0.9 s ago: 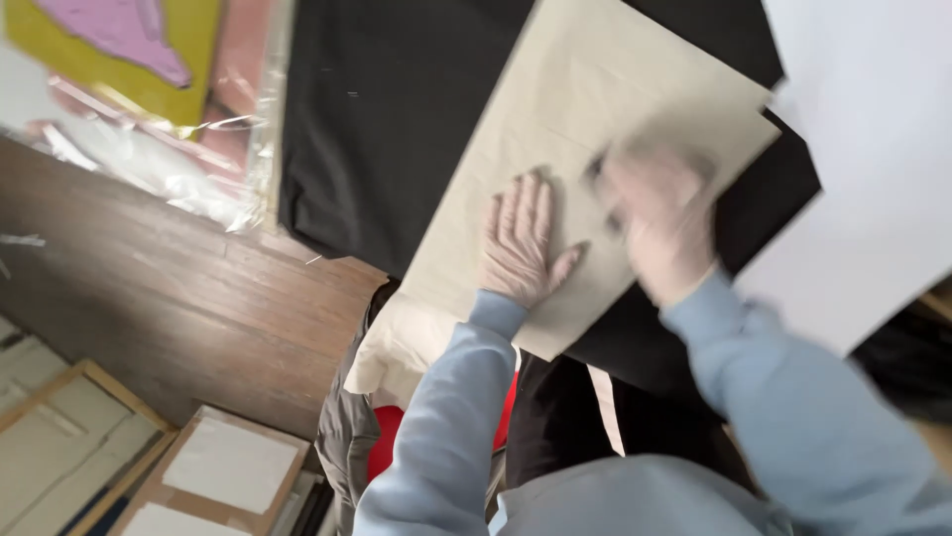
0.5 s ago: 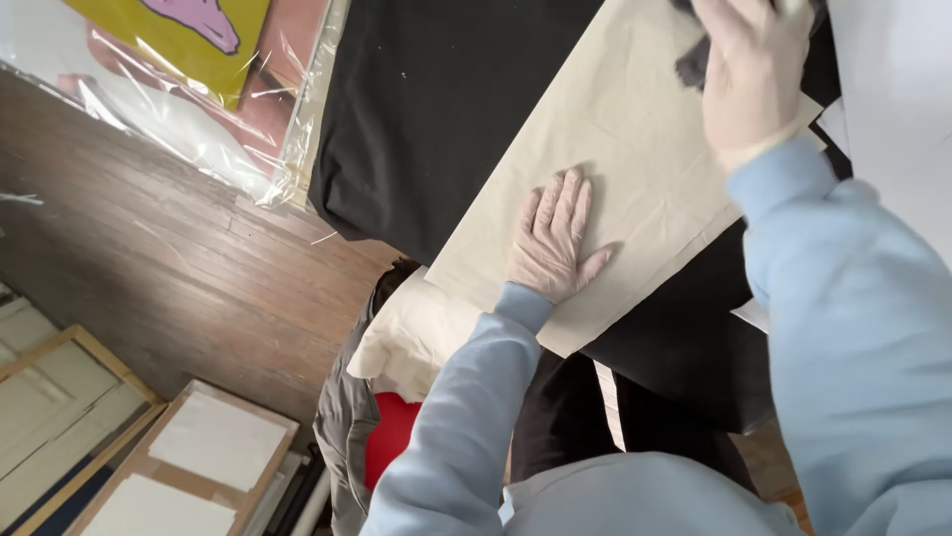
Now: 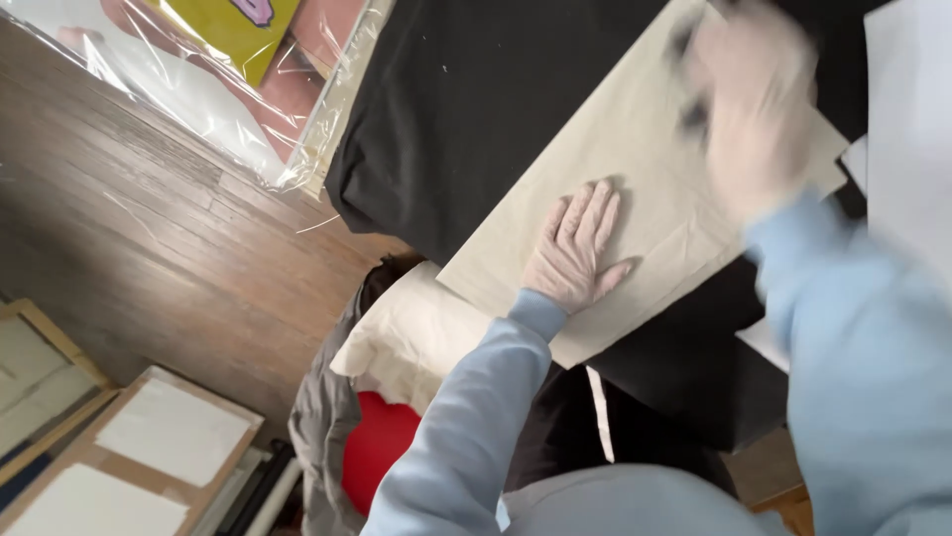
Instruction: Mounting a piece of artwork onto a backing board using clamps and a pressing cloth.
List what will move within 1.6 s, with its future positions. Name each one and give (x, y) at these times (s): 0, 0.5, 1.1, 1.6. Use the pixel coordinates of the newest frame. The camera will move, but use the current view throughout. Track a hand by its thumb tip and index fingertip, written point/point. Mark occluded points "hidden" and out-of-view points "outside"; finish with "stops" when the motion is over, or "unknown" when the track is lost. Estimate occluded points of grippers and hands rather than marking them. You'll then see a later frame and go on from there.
dark gray pressing cloth: (711, 71) (716, 140) (682, 216) (718, 198)
left hand: (636, 263)/(614, 191) (637, 259)/(631, 193) (788, 145)/(839, 82) (775, 156)/(843, 110)
right hand: (707, 76)/(685, 71) (718, 139)/(697, 113) (616, 224)/(620, 225) (616, 250)/(603, 221)

